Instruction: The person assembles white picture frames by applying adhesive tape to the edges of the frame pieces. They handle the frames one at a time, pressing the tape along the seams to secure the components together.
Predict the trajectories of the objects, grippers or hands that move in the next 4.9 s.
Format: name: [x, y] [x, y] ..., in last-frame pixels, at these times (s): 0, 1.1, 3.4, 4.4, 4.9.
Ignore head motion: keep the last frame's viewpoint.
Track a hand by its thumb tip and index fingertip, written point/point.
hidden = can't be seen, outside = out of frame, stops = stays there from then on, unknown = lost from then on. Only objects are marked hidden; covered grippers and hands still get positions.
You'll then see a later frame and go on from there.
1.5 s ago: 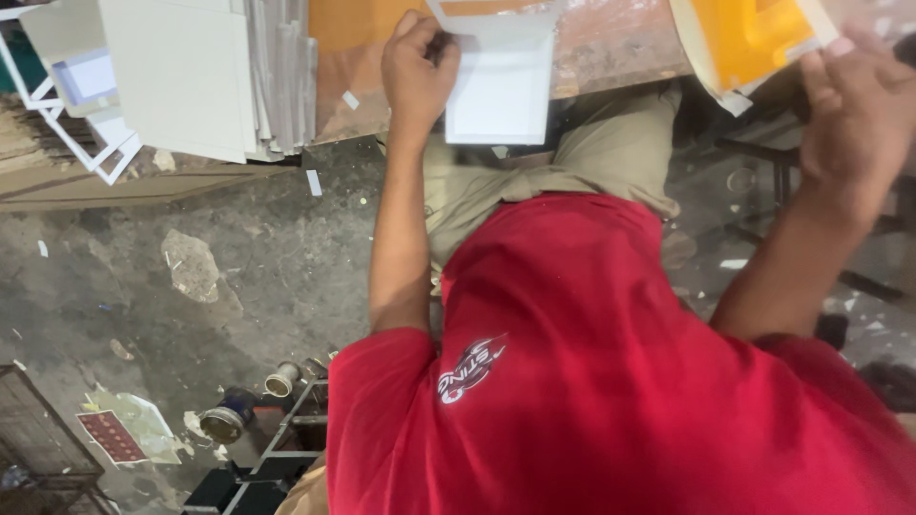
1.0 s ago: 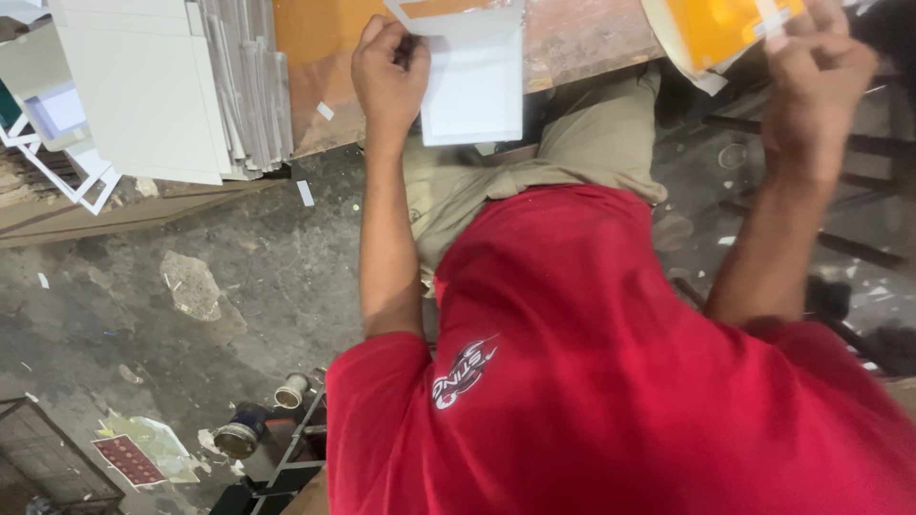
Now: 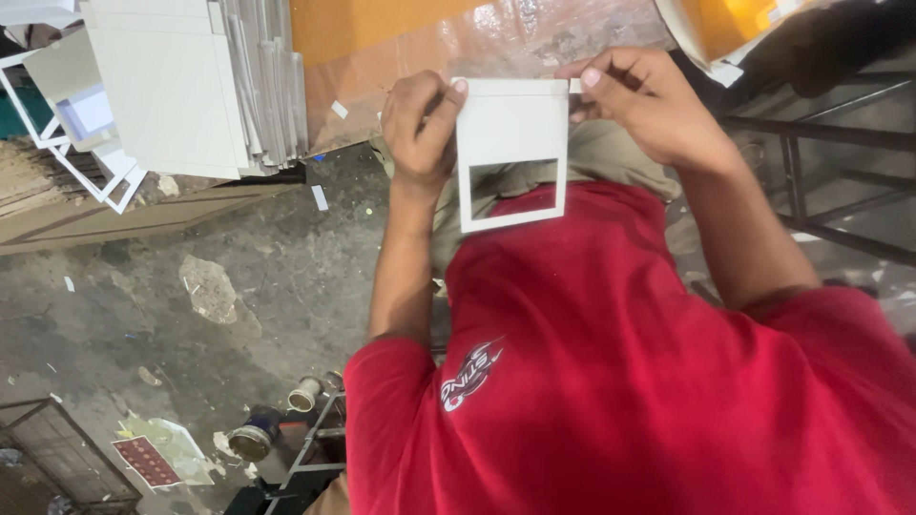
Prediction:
white cardboard picture frame: [512, 143] [523, 144] [513, 67] [513, 75] [513, 75]
left hand: [466, 93]/[460, 83] [498, 135]/[498, 129] outside [396, 46]/[396, 21] [453, 143]/[460, 136]
right hand: [589, 73]/[576, 88] [578, 91]/[578, 97] unknown

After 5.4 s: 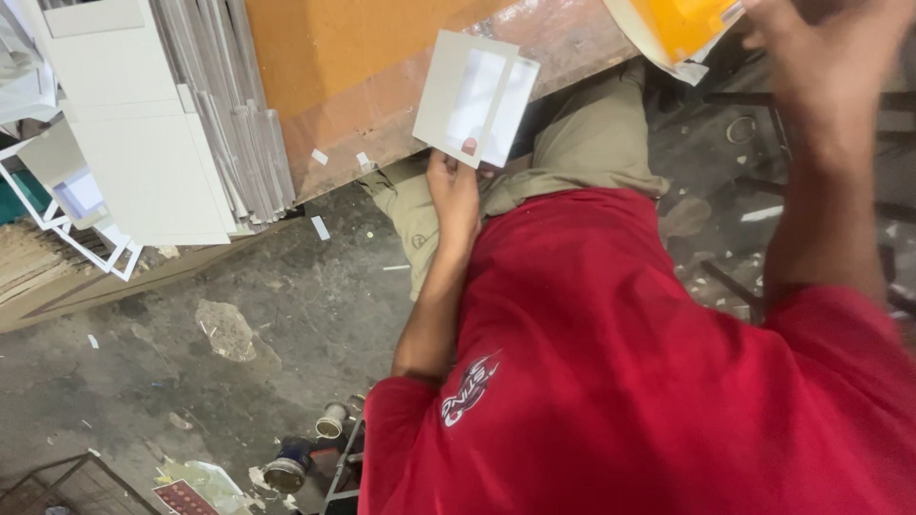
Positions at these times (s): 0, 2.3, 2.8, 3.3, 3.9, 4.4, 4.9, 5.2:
white cardboard picture frame: [474, 99] [477, 106] [473, 94] [463, 82] [457, 81] [454, 70] stops
small white tape piece: hidden hidden hidden [585, 106] [538, 101] [528, 74] stops
small white tape piece: hidden hidden hidden [622, 56] [571, 44] hidden hidden hidden
left hand: [468, 138]/[470, 134] [467, 142]/[470, 141] [460, 140]/[461, 138] [474, 140]/[451, 116] [487, 131]/[477, 119] [478, 122]/[472, 106] stops

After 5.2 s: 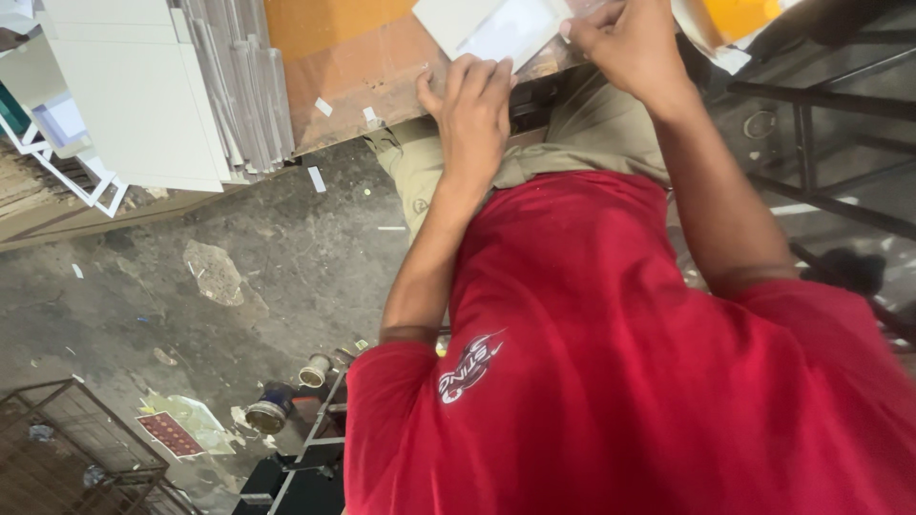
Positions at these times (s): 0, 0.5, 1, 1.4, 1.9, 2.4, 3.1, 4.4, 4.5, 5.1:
white cardboard picture frame: [490, 19] [488, 16] [492, 11] [492, 16] [497, 31] [541, 74] [527, 61] [486, 10] [492, 15] [498, 18]
small white tape piece: hidden hidden hidden hidden hidden [688, 45] [662, 7] [530, 97] [529, 101] hidden
left hand: [509, 83]/[510, 64] [507, 81]/[508, 59] [543, 49]/[538, 29] [557, 45]/[555, 24] [572, 74]/[565, 43] [581, 159]/[587, 128] [586, 146]/[578, 109] [506, 110]/[490, 68] stops
right hand: [571, 25]/[583, 33] [570, 20]/[588, 15] [573, 26]/[590, 28] [574, 26]/outside [585, 52]/outside [617, 120]/[765, 58] [600, 105]/outside [538, 91]/outside [537, 90]/outside [533, 98]/outside

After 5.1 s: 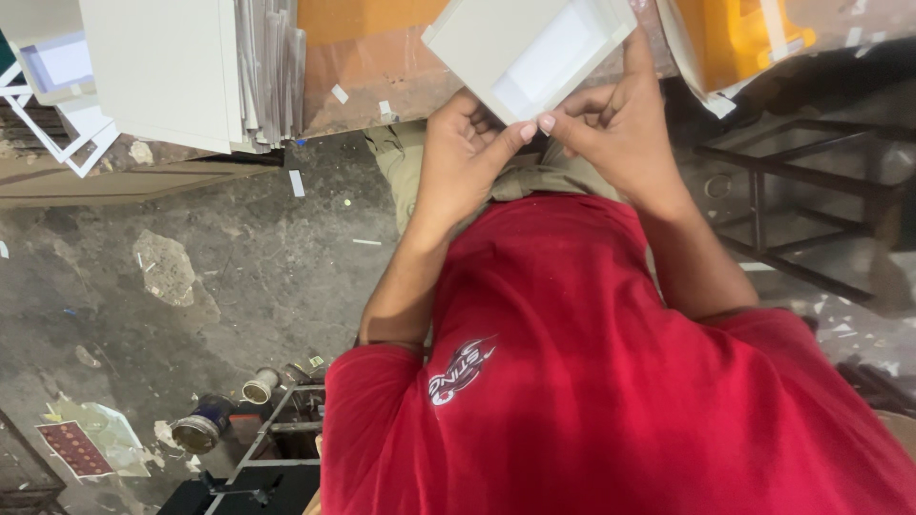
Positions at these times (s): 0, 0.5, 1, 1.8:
white cardboard picture frame: [528, 42] [531, 68] [547, 99] [568, 94]
left hand: [527, 126]/[518, 88] [529, 146]/[525, 124] [539, 185]/[532, 150] [552, 192]/[549, 156]
right hand: [548, 116]/[620, 11] [552, 141]/[643, 20] [562, 188]/[681, 63] [679, 122]/[680, 40]

